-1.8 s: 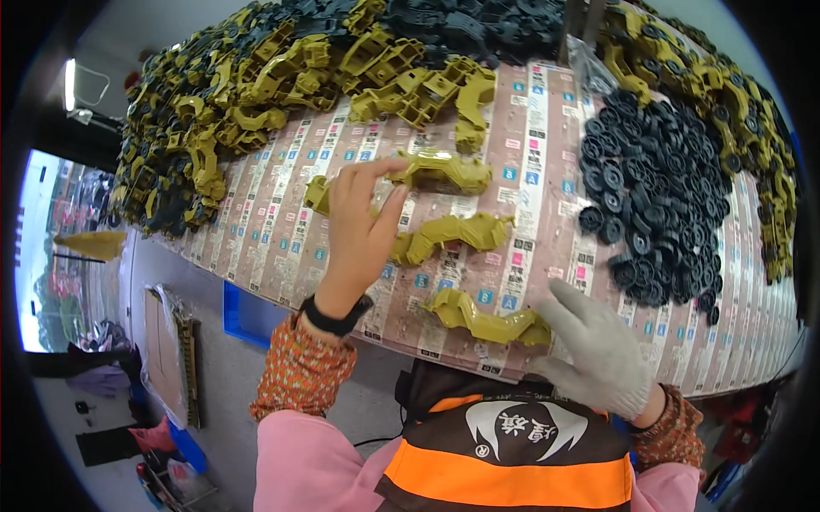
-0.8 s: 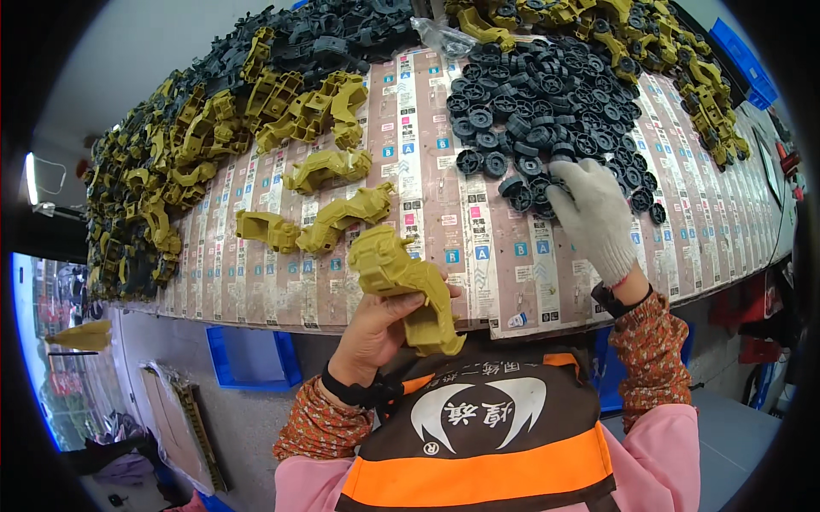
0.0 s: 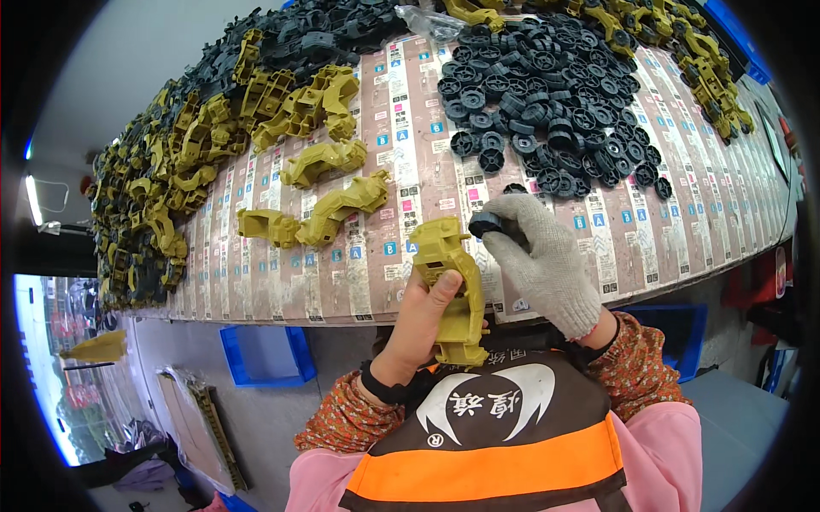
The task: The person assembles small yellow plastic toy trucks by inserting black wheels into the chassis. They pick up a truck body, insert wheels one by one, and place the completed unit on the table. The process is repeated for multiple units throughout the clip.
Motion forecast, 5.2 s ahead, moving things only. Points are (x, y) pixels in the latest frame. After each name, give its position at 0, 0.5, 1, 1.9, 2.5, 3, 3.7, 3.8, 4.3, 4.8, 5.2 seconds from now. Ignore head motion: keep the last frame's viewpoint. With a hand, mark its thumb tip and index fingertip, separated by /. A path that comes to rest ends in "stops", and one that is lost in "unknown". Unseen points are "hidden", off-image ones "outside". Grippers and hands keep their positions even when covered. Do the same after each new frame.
yellow toy truck body: (451, 289) (462, 289) (471, 283) (418, 259) (445, 242) (457, 242) (437, 251) (434, 253) (476, 239) (498, 232) (452, 254)
black toy wheel: (486, 225) (495, 232) (492, 236) (422, 206) (438, 181) (455, 185) (438, 199) (438, 205) hidden hidden hidden
black toy wheel: (515, 192) (515, 192) (515, 192) (520, 238) (522, 269) (514, 264) hidden hidden hidden hidden hidden
left hand: (454, 273)/(458, 258) (475, 279)/(460, 246) (486, 287)/(466, 247) (419, 251)/(420, 231) (440, 223)/(449, 218) (463, 228)/(452, 207) (444, 245)/(418, 208) (441, 245)/(410, 211) (470, 253)/(465, 207) (402, 240)/(442, 204) (412, 215)/(450, 206)
right hand: (490, 236)/(492, 214) (496, 245)/(495, 220) (506, 264)/(497, 228) (507, 228)/(511, 182) (510, 289)/(517, 272) (515, 277)/(511, 252) (497, 302)/(500, 271) (495, 301)/(497, 263) (521, 249)/(529, 178) (544, 250)/(547, 241) (606, 198)/(610, 188)

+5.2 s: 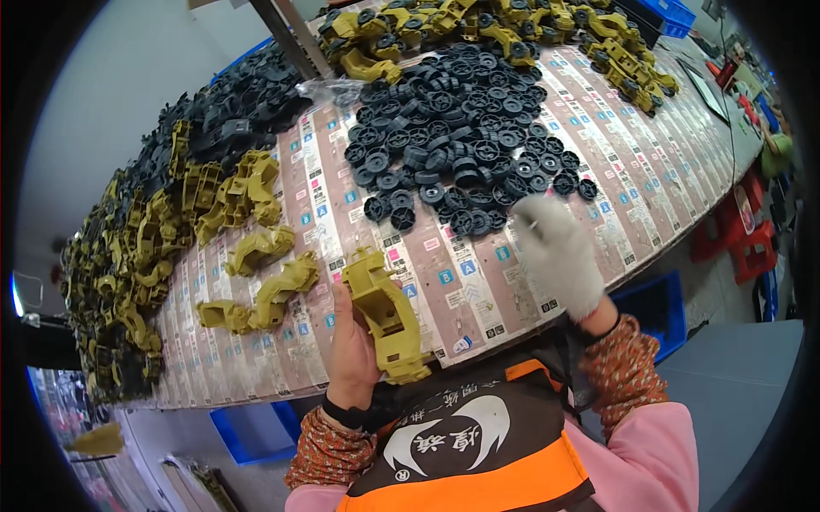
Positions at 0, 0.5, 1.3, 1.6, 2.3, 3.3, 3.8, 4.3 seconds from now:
yellow toy truck body: (384, 315) (396, 331) (416, 336) (426, 335) (443, 326) (381, 319) stops
black toy wheel: hidden (525, 194) (462, 284) (449, 293) hidden (374, 271) (363, 270) hidden
black toy wheel: hidden hidden hidden hidden hidden (429, 303) (429, 331) hidden
left hand: (339, 288)/(374, 270) (383, 308)/(382, 280) (390, 304)/(412, 288) (421, 311)/(407, 278) (463, 356)/(429, 297) (342, 290)/(367, 279) (334, 298)/(357, 283) (380, 321)/(318, 282)
right hand: (521, 223)/(523, 212) (531, 196)/(530, 185) (473, 291)/(459, 261) (459, 300)/(446, 278) (467, 331)/(454, 298) (438, 307)/(443, 293) (442, 347)/(431, 319) (454, 354)/(433, 326)

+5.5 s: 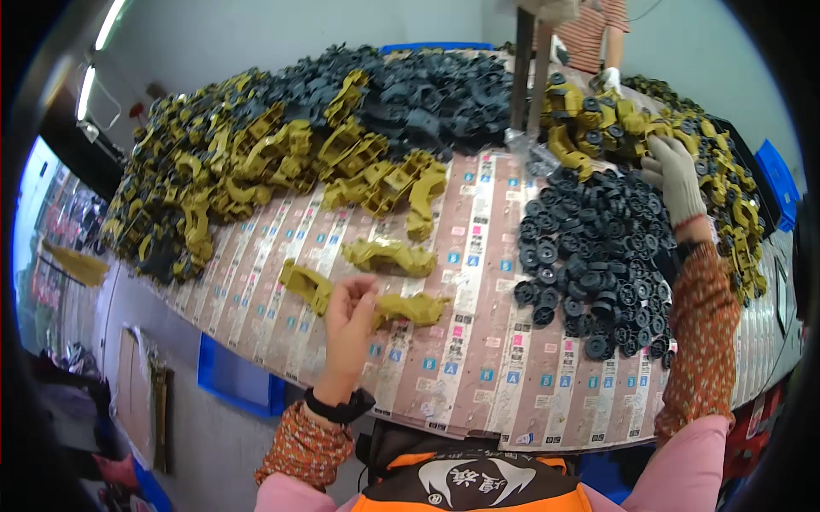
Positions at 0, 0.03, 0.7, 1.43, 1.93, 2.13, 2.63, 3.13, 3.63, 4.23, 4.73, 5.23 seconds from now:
yellow toy truck body: (389, 257) (389, 257) (394, 232) (465, 365) (503, 409) (505, 407) (519, 409) (489, 396) (493, 386) (486, 380) (494, 394) (490, 381)
black toy wheel: hidden hidden (596, 344) (591, 339) (551, 372) (547, 376) (533, 367) (520, 359) (509, 337) (502, 337) (523, 361) hidden
black toy wheel: hidden hidden hidden hidden (612, 356) (612, 356) (612, 356) (606, 353) (550, 414) (539, 420) hidden hidden
left hand: (372, 296)/(372, 280) (373, 293)/(373, 275) (388, 248)/(395, 217) (460, 330)/(481, 334) (520, 400)/(512, 369) (524, 403)/(509, 366) (526, 419)/(518, 374) (510, 382)/(502, 361) (505, 370)/(503, 354) (500, 381)/(483, 346) (509, 408)/(503, 356) (507, 394)/(508, 351)
right hand: (653, 136)/(649, 137) (648, 147)/(645, 146) (625, 355)/(624, 340) (592, 354)/(595, 341) (550, 384)/(553, 361) (546, 397)/(555, 368) (554, 408)/(556, 385) (613, 351)/(610, 335) (545, 414)/(548, 396) (529, 431)/(535, 406) (507, 433)/(513, 403) (534, 429)/(541, 398)

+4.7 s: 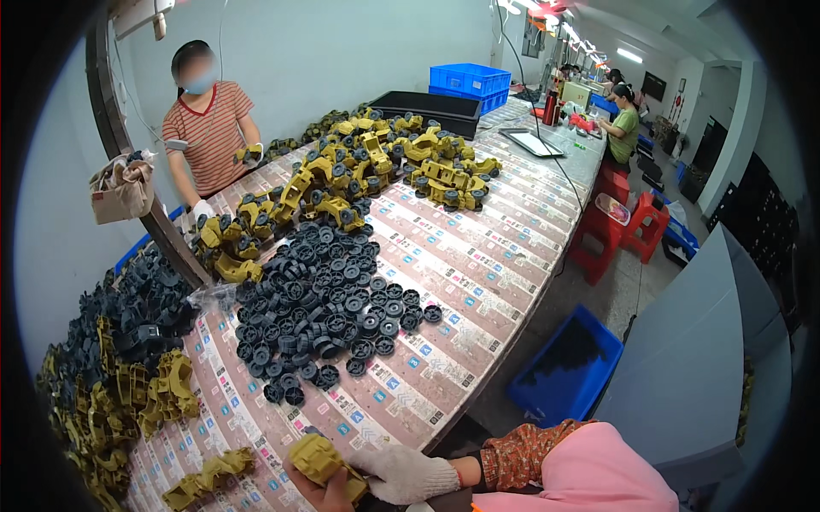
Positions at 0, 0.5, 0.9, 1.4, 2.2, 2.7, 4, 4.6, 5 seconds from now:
yellow toy truck body: (325, 467) (317, 462) (348, 480) (322, 451) (334, 469) (349, 470) (332, 475) (310, 472) (302, 473)
black toy wheel: (433, 314) (433, 314) (433, 314) (433, 314) (431, 320) (348, 429) (323, 442) (287, 439) (279, 442)
black toy wheel: (356, 366) (356, 366) (356, 366) (356, 366) (356, 366) (356, 366) (354, 365) (351, 458) (352, 469)
left hand: (339, 467)/(297, 442) (330, 460)/(303, 435) (317, 470)/(329, 446) (296, 450)/(279, 424) (320, 453)/(309, 434) (338, 454)/(319, 434) (314, 454)/(300, 437) (271, 460)/(295, 447) (283, 462)/(257, 451)
right hand: (367, 480)/(346, 460) (362, 466)/(346, 444) (376, 470)/(347, 444) (371, 449)/(367, 430) (433, 319)/(438, 313) (358, 434)/(347, 419) (364, 356)/(354, 352) (357, 458)/(346, 446) (369, 474)/(348, 460)

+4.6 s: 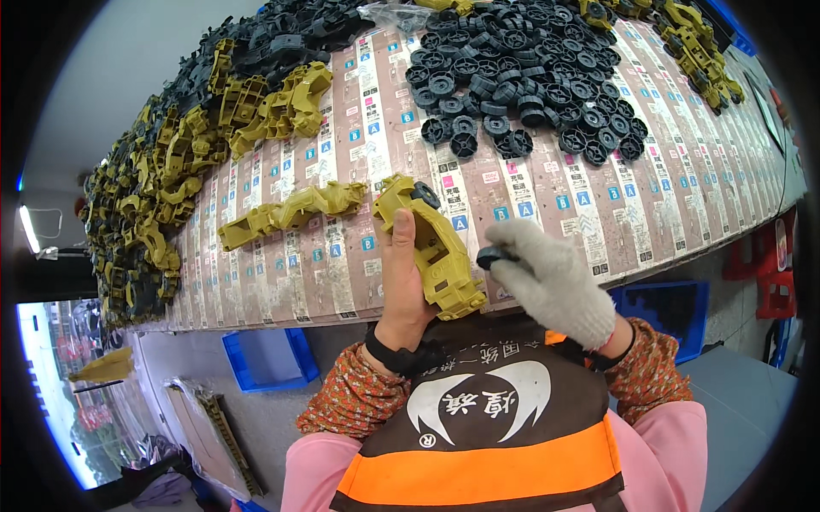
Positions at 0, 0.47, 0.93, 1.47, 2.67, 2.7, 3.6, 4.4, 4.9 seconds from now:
yellow toy truck body: (429, 248) (422, 246) (439, 255) (469, 55) hidden hidden hidden hidden hidden
yellow toy truck body: (322, 202) (322, 202) (322, 202) (322, 202) (326, 210) (330, 206) (424, 258) (459, 275) (467, 291)
black toy wheel: (425, 195) (416, 193) (428, 195) (416, 30) hidden hidden hidden hidden hidden
black toy wheel: (493, 257) (484, 271) (492, 192) (495, 102) hidden hidden hidden hidden hidden
black toy wheel: hidden hidden hidden hidden (570, 139) (573, 141) (518, 167) (475, 229) (451, 221)
left hand: (390, 212)/(427, 209) (409, 222)/(375, 194) (474, 266)/(375, 215) (378, 170)/(357, 137) (334, 222)/(339, 174) (335, 223)/(340, 175) (401, 225)/(431, 209) (476, 266)/(438, 223) (483, 295)/(461, 236)
right hand: (502, 262)/(499, 239) (501, 289)/(490, 257) (496, 297)/(481, 253) (521, 79)/(514, 84) (593, 150)/(582, 134) (599, 158)/(588, 143) (524, 174)/(521, 160) (492, 250)/(483, 220) (507, 269)/(488, 253)

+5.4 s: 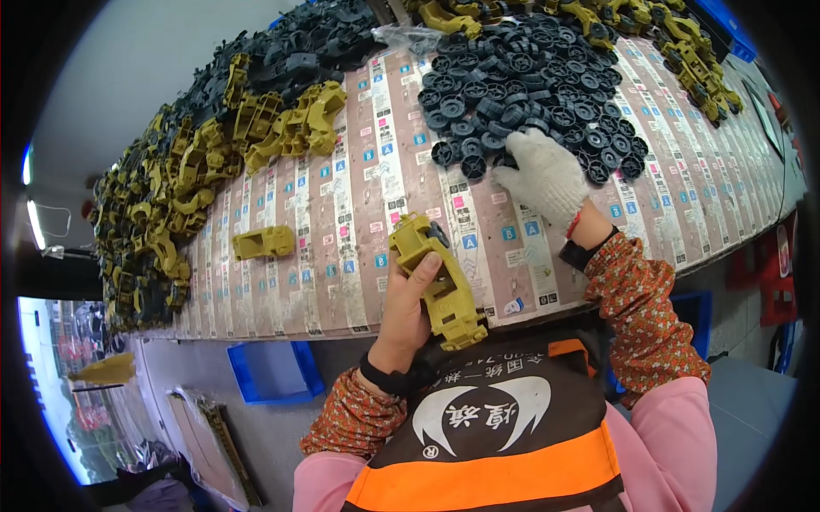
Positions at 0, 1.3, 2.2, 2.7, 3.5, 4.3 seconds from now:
yellow toy truck body: (437, 280) (426, 274) (478, 283) (490, 237) (453, 291) (471, 293)
black toy wheel: (438, 234) (416, 225) hidden hidden hidden hidden
black toy wheel: (506, 163) (480, 295) hidden hidden hidden hidden
black toy wheel: (575, 162) (575, 162) (575, 162) (575, 162) (575, 170) (502, 241)
left hand: (430, 253)/(430, 239) (426, 251)/(399, 231) (494, 301)/(477, 229) (421, 260)/(426, 206) (452, 256)/(438, 223) (479, 271)/(449, 223)
right hand: (503, 167)/(518, 154) (496, 314)/(484, 288) (521, 267)/(509, 221) (534, 268)/(534, 259) (582, 176)/(587, 160) (504, 253)/(499, 230)

